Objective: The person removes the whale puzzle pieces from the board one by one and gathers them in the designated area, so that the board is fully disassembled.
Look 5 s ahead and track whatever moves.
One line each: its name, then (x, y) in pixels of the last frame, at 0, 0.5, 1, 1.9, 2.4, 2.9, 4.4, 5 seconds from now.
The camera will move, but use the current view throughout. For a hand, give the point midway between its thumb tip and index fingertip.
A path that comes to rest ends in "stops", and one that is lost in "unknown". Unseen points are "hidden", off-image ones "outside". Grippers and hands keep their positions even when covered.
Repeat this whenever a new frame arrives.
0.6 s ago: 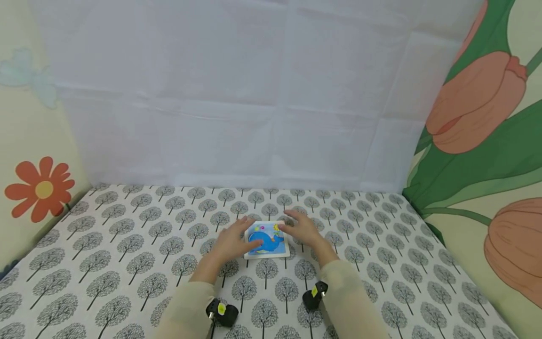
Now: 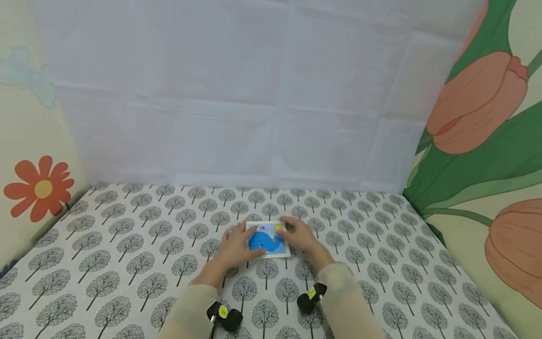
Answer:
left hand: (244, 236) (248, 240) (251, 243) stops

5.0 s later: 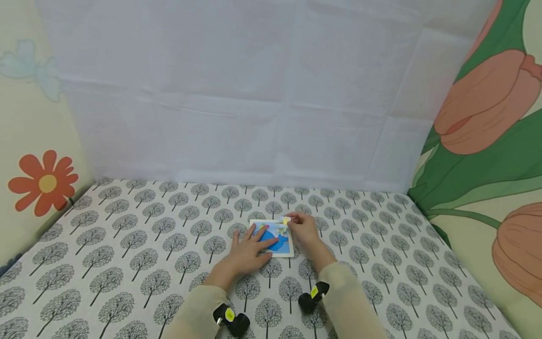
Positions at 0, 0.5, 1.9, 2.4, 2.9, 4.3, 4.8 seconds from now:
puzzle piece with yellow patch: (285, 221) (289, 218) (330, 213) (346, 215) (357, 217) (360, 224) (361, 224)
right hand: (270, 218) (275, 214) (316, 209) (330, 211) (341, 212) (345, 219) (345, 220)

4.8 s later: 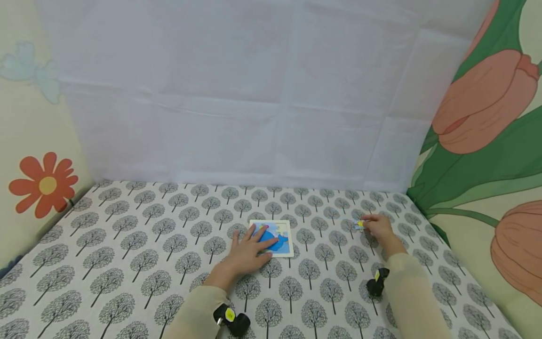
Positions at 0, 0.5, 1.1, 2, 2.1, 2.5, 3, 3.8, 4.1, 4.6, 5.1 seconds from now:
right hand: (345, 219) (348, 219) (344, 214) (302, 207) (298, 207) (284, 211) (270, 216) (261, 224) stops

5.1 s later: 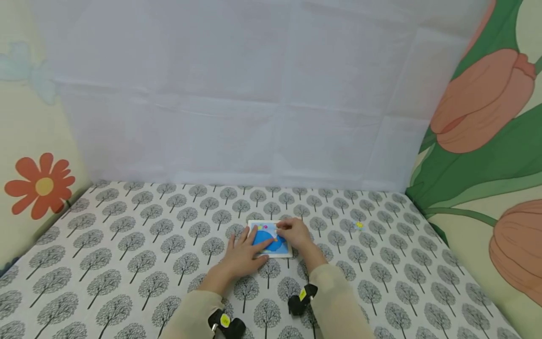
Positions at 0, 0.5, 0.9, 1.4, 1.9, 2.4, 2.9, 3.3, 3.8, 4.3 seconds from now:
puzzle piece with pink spot: (268, 227) (268, 227) (268, 226) (268, 226) (268, 226) (269, 226) (272, 224) (279, 220) (294, 220) (314, 215)
right hand: (259, 227) (259, 227) (260, 225) (260, 225) (259, 225) (259, 225) (262, 221) (269, 218) (282, 217) (302, 212)

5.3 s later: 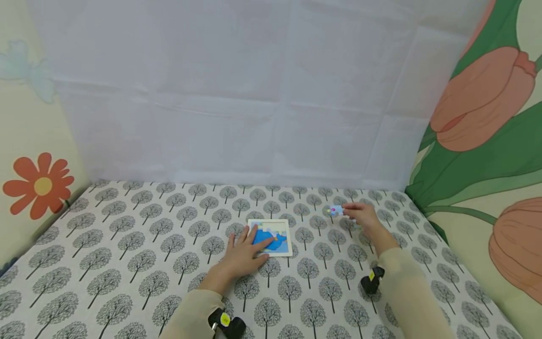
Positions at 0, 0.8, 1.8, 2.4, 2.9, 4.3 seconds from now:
puzzle piece with pink spot: (336, 211) (338, 217) (339, 220) stops
right hand: (325, 207) (326, 213) (327, 216) (328, 215) (329, 214) (308, 207)

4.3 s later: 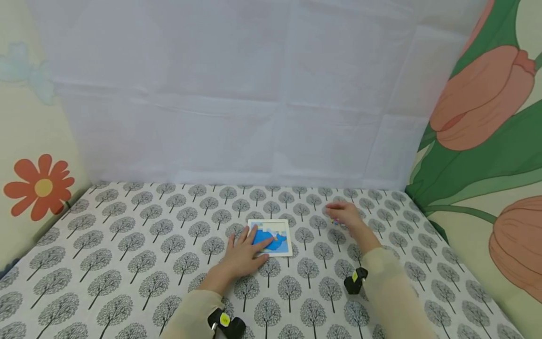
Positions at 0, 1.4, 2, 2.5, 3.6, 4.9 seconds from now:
right hand: (308, 207) (269, 225) (267, 231) stops

